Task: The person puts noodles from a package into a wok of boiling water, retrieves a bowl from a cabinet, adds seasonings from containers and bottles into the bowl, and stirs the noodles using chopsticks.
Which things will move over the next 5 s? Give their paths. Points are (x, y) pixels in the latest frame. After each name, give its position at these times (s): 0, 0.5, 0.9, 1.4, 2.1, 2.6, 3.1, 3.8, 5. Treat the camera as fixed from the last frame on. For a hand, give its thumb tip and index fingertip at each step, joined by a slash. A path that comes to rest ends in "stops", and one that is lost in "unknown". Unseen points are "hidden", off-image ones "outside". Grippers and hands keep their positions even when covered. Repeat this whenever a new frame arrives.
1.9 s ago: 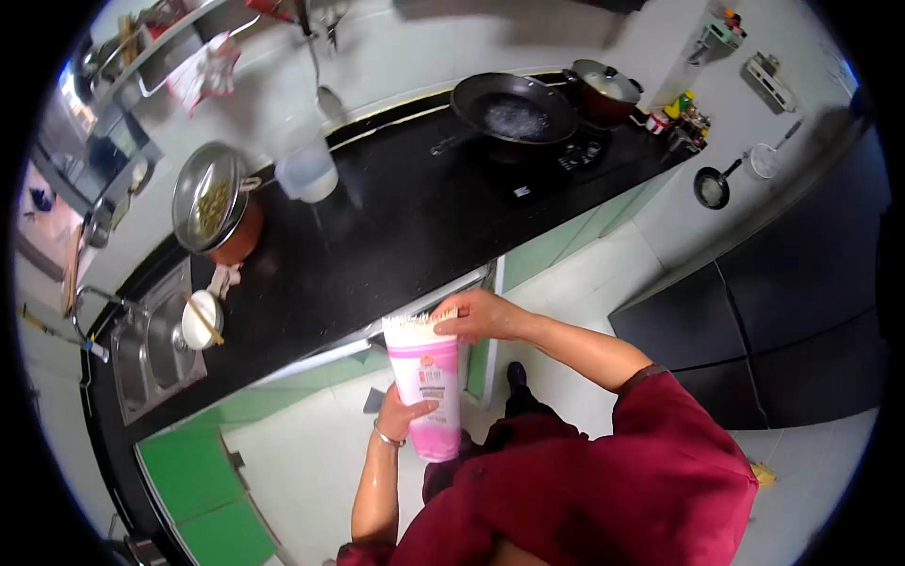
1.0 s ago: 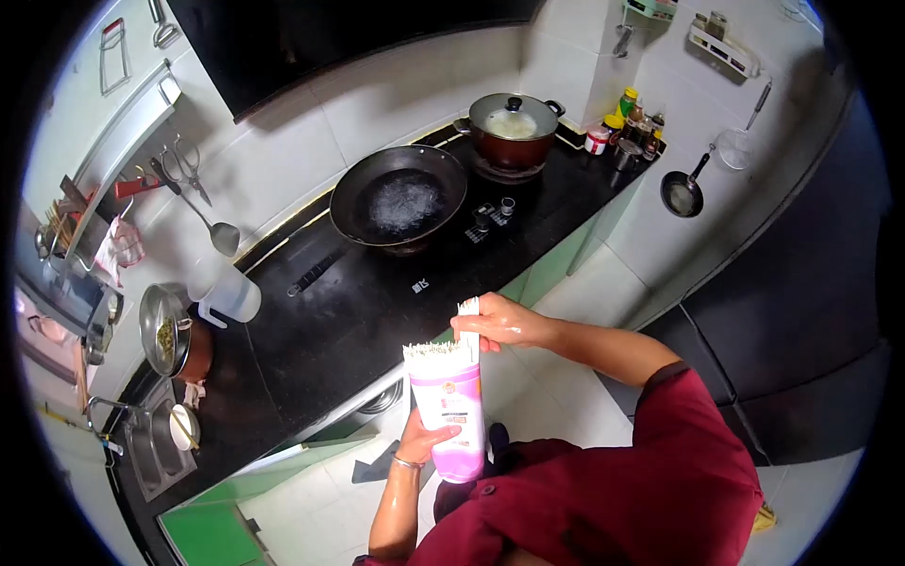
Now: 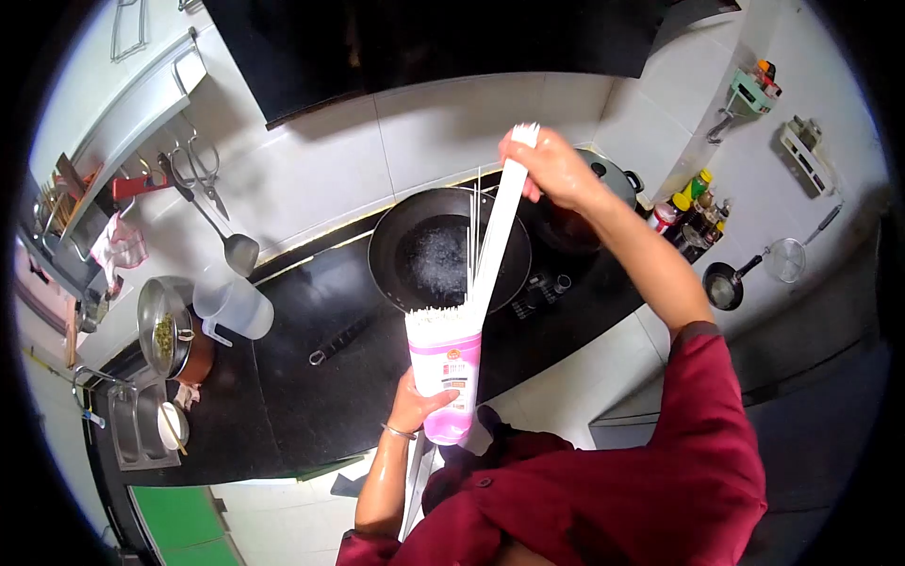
pink and white noodle package: (445, 374) (425, 351) (408, 367) (412, 368) (413, 377) (400, 380) (409, 379) (414, 386) (431, 373)
thick bundle of white noodles: (502, 226) (495, 156) (440, 231) stops
left hand: (457, 393)/(447, 365) (441, 365)/(425, 345) (429, 382)/(413, 362) (430, 384)/(416, 363) (428, 393)/(414, 370) (418, 398)/(404, 375) (424, 396)/(410, 375) (429, 403)/(416, 380) (442, 390)/(428, 365)
right hand: (502, 144)/(504, 162) (507, 118)/(506, 127) (465, 183)/(479, 176) (461, 185)/(469, 167) (468, 152)/(458, 168) (468, 204)/(474, 215) (423, 260)/(410, 238) (480, 155)/(473, 165) (443, 237)/(439, 255)

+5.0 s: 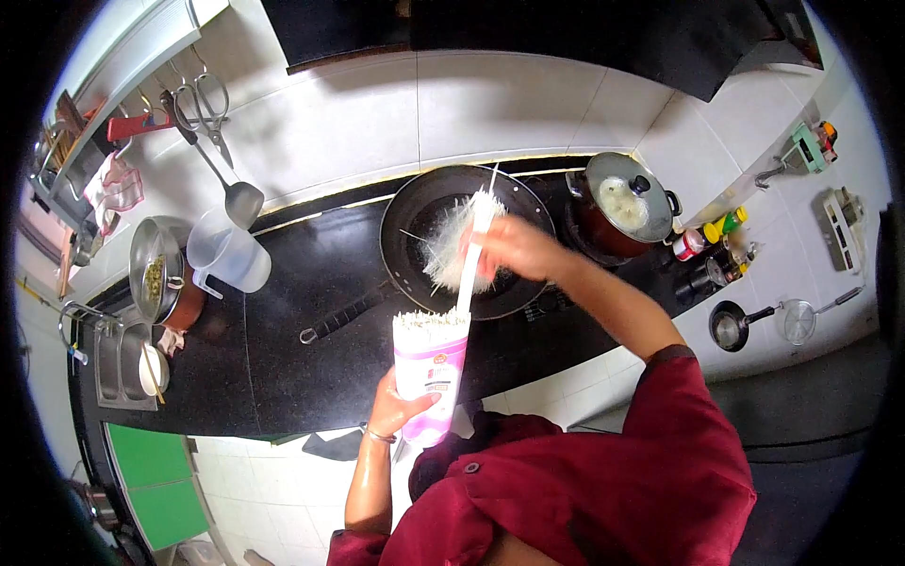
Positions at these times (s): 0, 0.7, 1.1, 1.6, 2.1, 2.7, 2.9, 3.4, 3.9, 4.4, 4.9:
pink and white noodle package: (430, 376) (403, 375) (413, 376) (403, 381) (414, 375) (433, 373) (437, 372) (408, 369) (409, 375) (423, 371) (413, 382)
thin bundle of white noodles: (474, 258) (464, 231) hidden hidden hidden hidden hidden hidden hidden hidden hidden
thin bundle of white noodles: hidden hidden hidden hidden (442, 304) (474, 267) (502, 215) (525, 166) (462, 234) hidden hidden
left hand: (439, 397)/(428, 367) (418, 393)/(405, 369) (424, 394)/(413, 367) (418, 399)/(405, 373) (428, 395)/(417, 367) (442, 393)/(431, 363) (445, 390)/(434, 358) (425, 388)/(411, 362) (426, 391)/(412, 366) (437, 390)/(425, 362) (429, 402)/(414, 377)
right hand: (472, 236)/(464, 255) (479, 189)/(491, 207) (437, 276)/(424, 274) (505, 165)/(505, 187) (449, 303)/(444, 307) (471, 256)/(462, 267) (507, 175)/(500, 189) (551, 121)/(546, 130) (485, 222)/(486, 204) (456, 286)/(445, 287) (532, 140)/(526, 156)

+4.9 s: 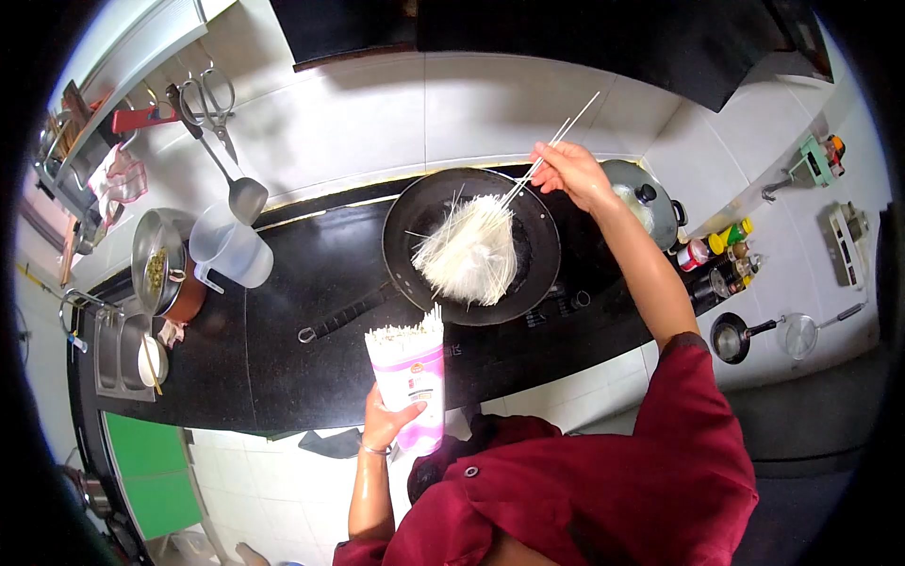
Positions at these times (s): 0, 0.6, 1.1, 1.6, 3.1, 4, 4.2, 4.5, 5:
pink and white noodle package: (410, 385) (416, 387) (428, 393) (329, 456) hidden hidden hidden hidden hidden
green cabinet door: hidden hidden hidden hidden (248, 443) (264, 430) (246, 429) (239, 441) (231, 463)
left hand: (425, 405)/(411, 379) (428, 406)/(414, 379) (439, 414)/(424, 384) (355, 465)/(328, 447) (368, 410)/(362, 402) (289, 438)/(285, 429) (282, 438)/(277, 428) (283, 470)/(281, 461) (273, 513)/(265, 506)
right hand: (539, 145)/(532, 161) (454, 298)/(454, 304) (466, 340)/(450, 324) (449, 425)/(432, 420) (496, 477)/(501, 472) (430, 459)/(429, 453) (386, 479)/(382, 474) (337, 480)/(337, 473) (297, 393)/(299, 402)

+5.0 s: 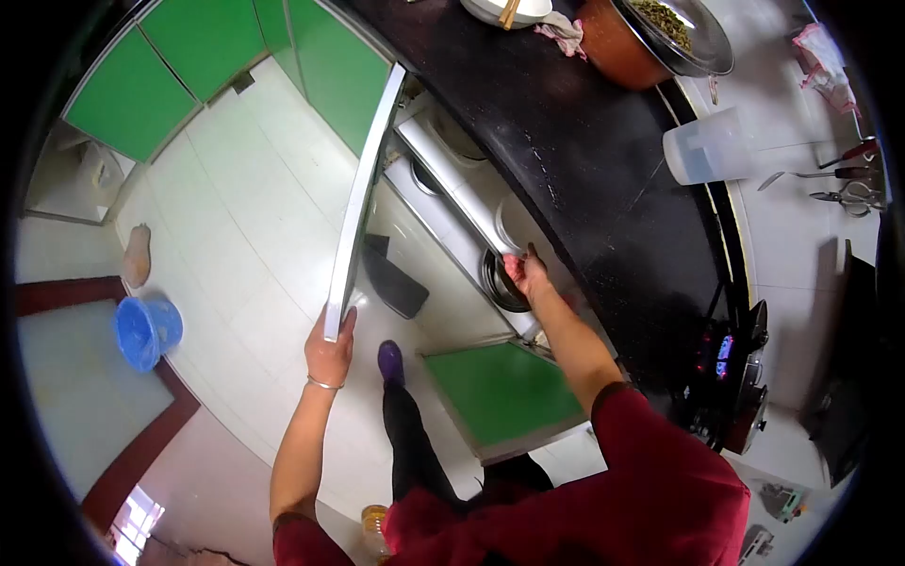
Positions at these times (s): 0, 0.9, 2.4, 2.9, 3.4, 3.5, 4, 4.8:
large white bowl: (520, 226) (528, 423) outside outside outside outside outside outside
green cabinet door: (363, 198) (441, 191) stops
left hand: (343, 330)/(353, 314) (466, 420)/(473, 402) unknown
right hand: (525, 245)/(510, 251) (567, 427)/(556, 415) outside outside outside outside outside unknown

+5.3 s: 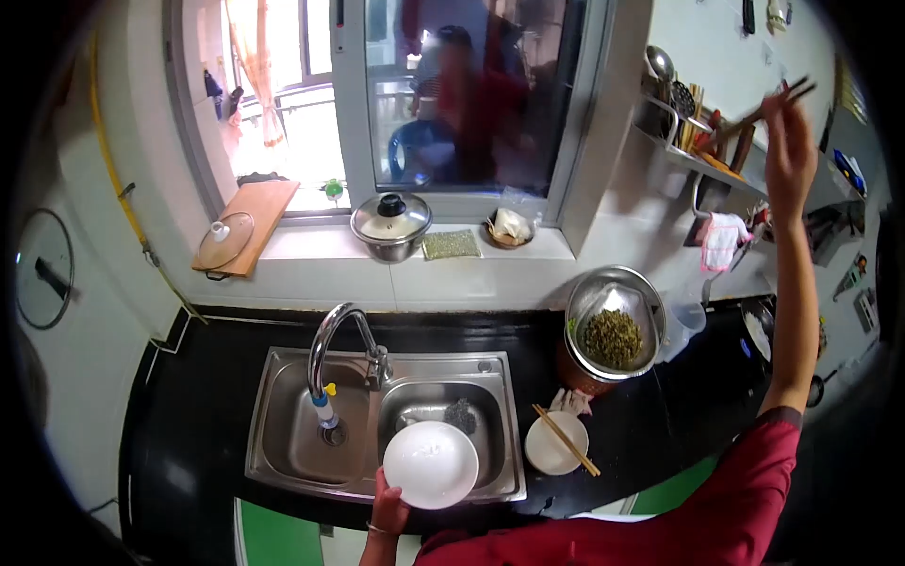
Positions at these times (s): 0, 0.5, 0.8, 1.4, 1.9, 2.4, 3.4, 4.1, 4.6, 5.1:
large white bowl: (431, 464) (430, 461) (456, 468) (493, 475) (505, 469) (502, 478) (442, 460) (406, 459) (394, 468) (496, 486)
pair of wooden chopsticks: (761, 112) (564, 513) (567, 523) (590, 487) (566, 456) (566, 465) (545, 445) (496, 470) (533, 483) (615, 552)
left hand: (398, 490)/(397, 463) (400, 481)/(407, 471) (421, 486)/(433, 463) (457, 491)/(466, 463) (469, 483)/(477, 455) (467, 491)/(474, 462) (414, 466)/(404, 456) (417, 473)/(381, 438) (366, 464)/(345, 441) (463, 492)/(481, 477)
right hand: (769, 110)/(766, 97) (576, 487)/(574, 489) (565, 524)/(562, 503) (589, 482)/(574, 479) (558, 463)/(561, 464) (557, 469)/(559, 470) (553, 436)/(552, 444) (499, 460)/(499, 464) (529, 477)/(527, 482) (627, 548)/(619, 549)

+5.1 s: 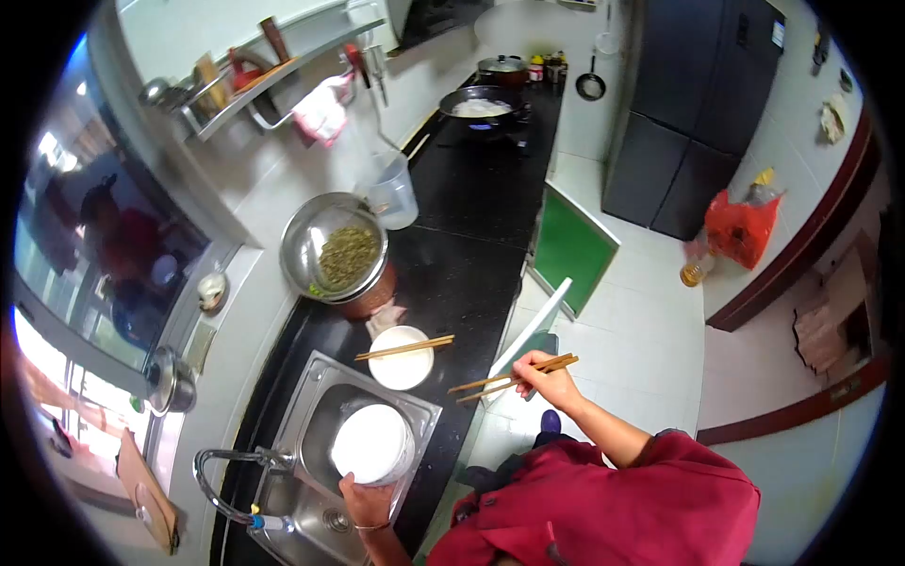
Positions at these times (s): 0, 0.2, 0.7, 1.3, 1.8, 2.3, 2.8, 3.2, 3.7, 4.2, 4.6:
large white bowl: (373, 444) (430, 409) (566, 289) (559, 208) (549, 190) (566, 156) (536, 147) (519, 139) stops
pair of wooden chopsticks: (515, 378) (595, 344) (698, 298) (606, 244) (608, 231) (623, 148) (557, 72) (513, 80) (482, 94) (486, 97) (495, 78)
green cabinet door: (571, 248) (571, 248) (571, 248) (568, 235) (554, 234) (552, 202) (552, 202) hidden hidden hidden hidden
left hand: (354, 474)/(362, 449) (407, 442)/(412, 415) (554, 308)/(554, 299) (559, 221)/(552, 220) (553, 196)/(542, 201) (575, 158)/(564, 166) (543, 149)/(533, 156) (529, 139)/(517, 149) (541, 137)/(529, 150) (537, 137)/(525, 148) (535, 137)/(522, 146)
right hand: (517, 365)/(516, 371) (595, 334)/(593, 341) (697, 290)/(695, 298) (612, 244)/(611, 242) (595, 234)/(592, 236) (618, 137)/(617, 144) (556, 67)/(555, 72) (505, 79)/(504, 80) (475, 89)/(477, 95) (482, 91)/(483, 95) (493, 70)/(493, 76)

